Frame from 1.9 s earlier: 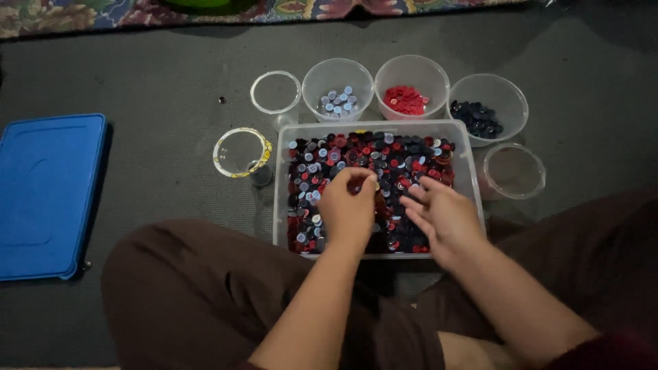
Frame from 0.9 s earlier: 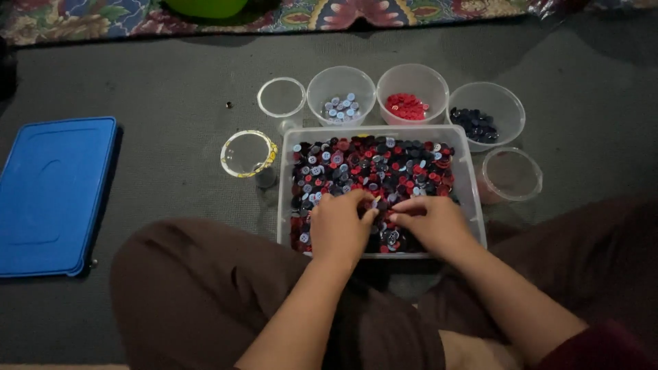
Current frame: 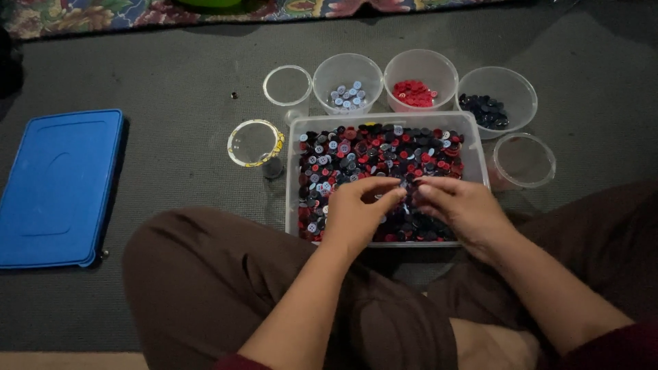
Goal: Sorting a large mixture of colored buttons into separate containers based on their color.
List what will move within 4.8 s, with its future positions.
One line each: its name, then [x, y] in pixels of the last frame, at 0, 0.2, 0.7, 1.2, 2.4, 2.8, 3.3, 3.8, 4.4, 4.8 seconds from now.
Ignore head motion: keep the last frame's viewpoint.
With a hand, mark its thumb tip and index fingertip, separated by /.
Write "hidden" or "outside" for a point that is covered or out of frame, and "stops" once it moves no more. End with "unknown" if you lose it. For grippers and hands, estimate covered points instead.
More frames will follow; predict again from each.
small dark button: [409, 185] [405, 191] [410, 188] [402, 184] [400, 184] [412, 172] hidden hidden hidden hidden
left hand: [402, 197]/[398, 185] [398, 202]/[398, 191] [397, 193]/[396, 180] [403, 191]/[394, 179] [399, 193]/[397, 182] [381, 187]/[380, 181] [417, 174]/[413, 140] [368, 194]/[375, 180] [350, 174]/[361, 168] [361, 198]/[362, 188]
right hand: [424, 187]/[423, 177] [416, 197]/[411, 185] [418, 189]/[416, 172] [409, 190]/[412, 170] [400, 198]/[406, 172] [409, 184]/[411, 165] [442, 138]/[444, 123] [486, 107]/[496, 89] [382, 189]/[370, 166] [403, 210]/[395, 180]

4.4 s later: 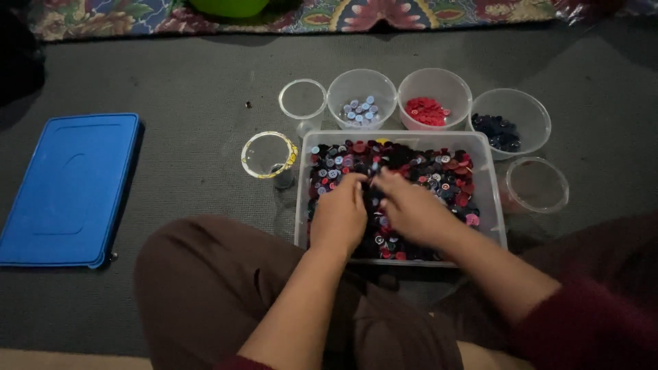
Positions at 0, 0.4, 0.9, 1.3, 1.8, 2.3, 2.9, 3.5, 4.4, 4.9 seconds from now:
black button: hidden hidden hidden hidden hidden hidden hidden [408, 194] [425, 182] [442, 146]
left hand: [357, 190]/[367, 184] [366, 214]/[367, 203] [362, 220]/[354, 190] [367, 223]/[367, 195] [360, 208]/[353, 194] [369, 206]/[368, 194] [375, 193]/[372, 190] [399, 197]/[401, 191] [387, 220]/[379, 208] [377, 200]/[373, 199]
right hand: [387, 204]/[376, 181] [408, 227]/[400, 196] [422, 220]/[422, 199] [404, 215]/[402, 205] [412, 208]/[415, 200] [414, 210]/[416, 203] [419, 203]/[423, 197] [413, 203]/[415, 197] [430, 187]/[427, 184] [451, 142]/[443, 152]

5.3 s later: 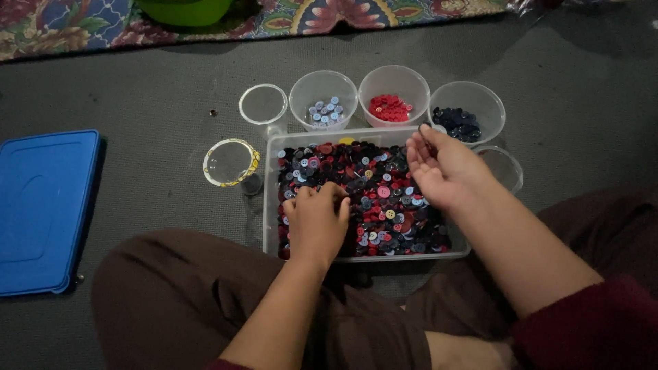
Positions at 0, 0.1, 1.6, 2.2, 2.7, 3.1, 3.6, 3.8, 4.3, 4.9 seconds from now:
dark round button: hidden hidden [369, 194] [368, 201] [381, 188] [400, 180] [417, 161] [421, 159] hidden hidden
left hand: [346, 202]/[343, 199] [346, 203]/[342, 200] [367, 201]/[368, 198] [370, 212]/[367, 204] [349, 189]/[356, 190] [356, 196]/[355, 193] [351, 200]/[350, 194] [351, 201]/[350, 193] [361, 222]/[363, 215] [358, 191]/[354, 194]
right hand: [428, 126]/[426, 136] [431, 125]/[429, 133] [372, 203]/[374, 191] [376, 205]/[375, 195] [386, 193]/[388, 178] [403, 184]/[406, 175] [421, 162]/[421, 163] [425, 161]/[424, 164] [437, 155]/[430, 158] [374, 188]/[372, 192]

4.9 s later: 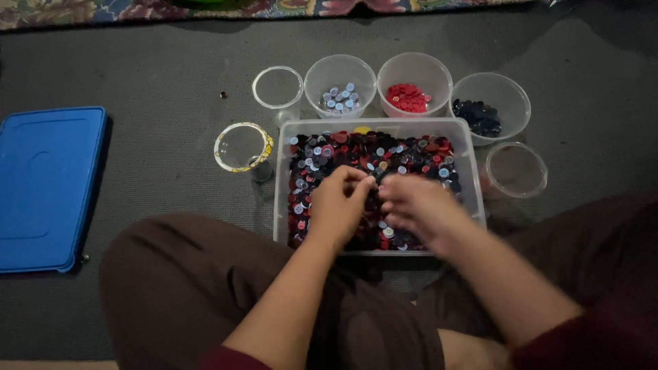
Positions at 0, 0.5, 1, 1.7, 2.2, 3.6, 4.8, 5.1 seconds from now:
handful of mixed buttons: hidden hidden hidden [371, 205] [373, 176] [390, 178] hidden hidden
left hand: [371, 181]/[366, 185] [377, 178]/[372, 179] [382, 183]/[376, 178] [376, 226]/[349, 187] [350, 174]/[340, 151] [362, 202]/[371, 175] [365, 192]/[363, 183] [361, 192]/[358, 185]
right hand: [387, 180]/[384, 184] [380, 187]/[382, 181] [399, 189]/[392, 179] [366, 236]/[393, 197] [396, 189]/[403, 158] [394, 185]/[397, 179] [399, 196]/[398, 177] [408, 198]/[409, 189]

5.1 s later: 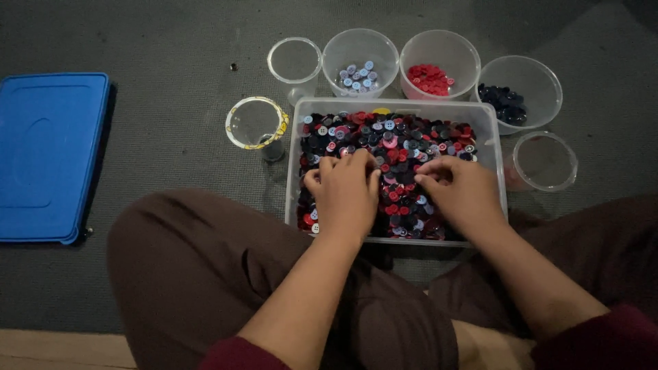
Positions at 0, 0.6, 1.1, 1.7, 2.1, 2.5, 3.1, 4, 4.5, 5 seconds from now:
left hand: [375, 176]/[372, 169] [378, 165]/[375, 160] [384, 163]/[386, 158] [355, 107]/[357, 113] [369, 148]/[364, 137] [376, 194]/[372, 187] [390, 171]/[386, 158] [387, 165]/[386, 161] [418, 131]/[405, 125] [387, 182]/[383, 176]
right hand: [423, 185]/[424, 176] [410, 180]/[409, 172] [401, 175]/[400, 160] [406, 183]/[407, 176] [405, 195]/[403, 180] [408, 196]/[407, 188] [435, 167]/[435, 158] [437, 179]/[440, 163] [439, 178]/[436, 174] [540, 96]/[526, 110]

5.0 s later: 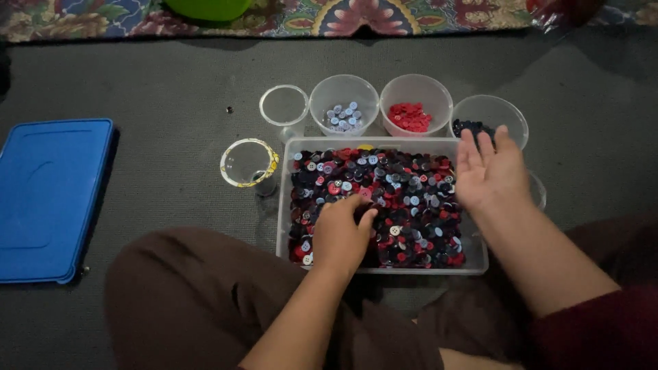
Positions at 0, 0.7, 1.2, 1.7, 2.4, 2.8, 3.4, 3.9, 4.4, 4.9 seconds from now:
left hand: [372, 214]/[369, 208] [383, 209]/[386, 200] [376, 199]/[370, 190] [380, 203]/[376, 190] [337, 183]/[340, 173] [256, 170]/[236, 163] [369, 230]/[361, 202] [372, 232]/[376, 223] [369, 201]/[365, 194] [317, 179]/[320, 175]
right hand: [508, 130]/[499, 140] [386, 206]/[389, 196] [417, 191]/[415, 185] [418, 192]/[416, 188] [403, 208]/[401, 203] [397, 214]/[399, 208] [518, 193]/[467, 181] [403, 251]/[400, 242] [406, 203]/[402, 202] [398, 220]/[399, 210]

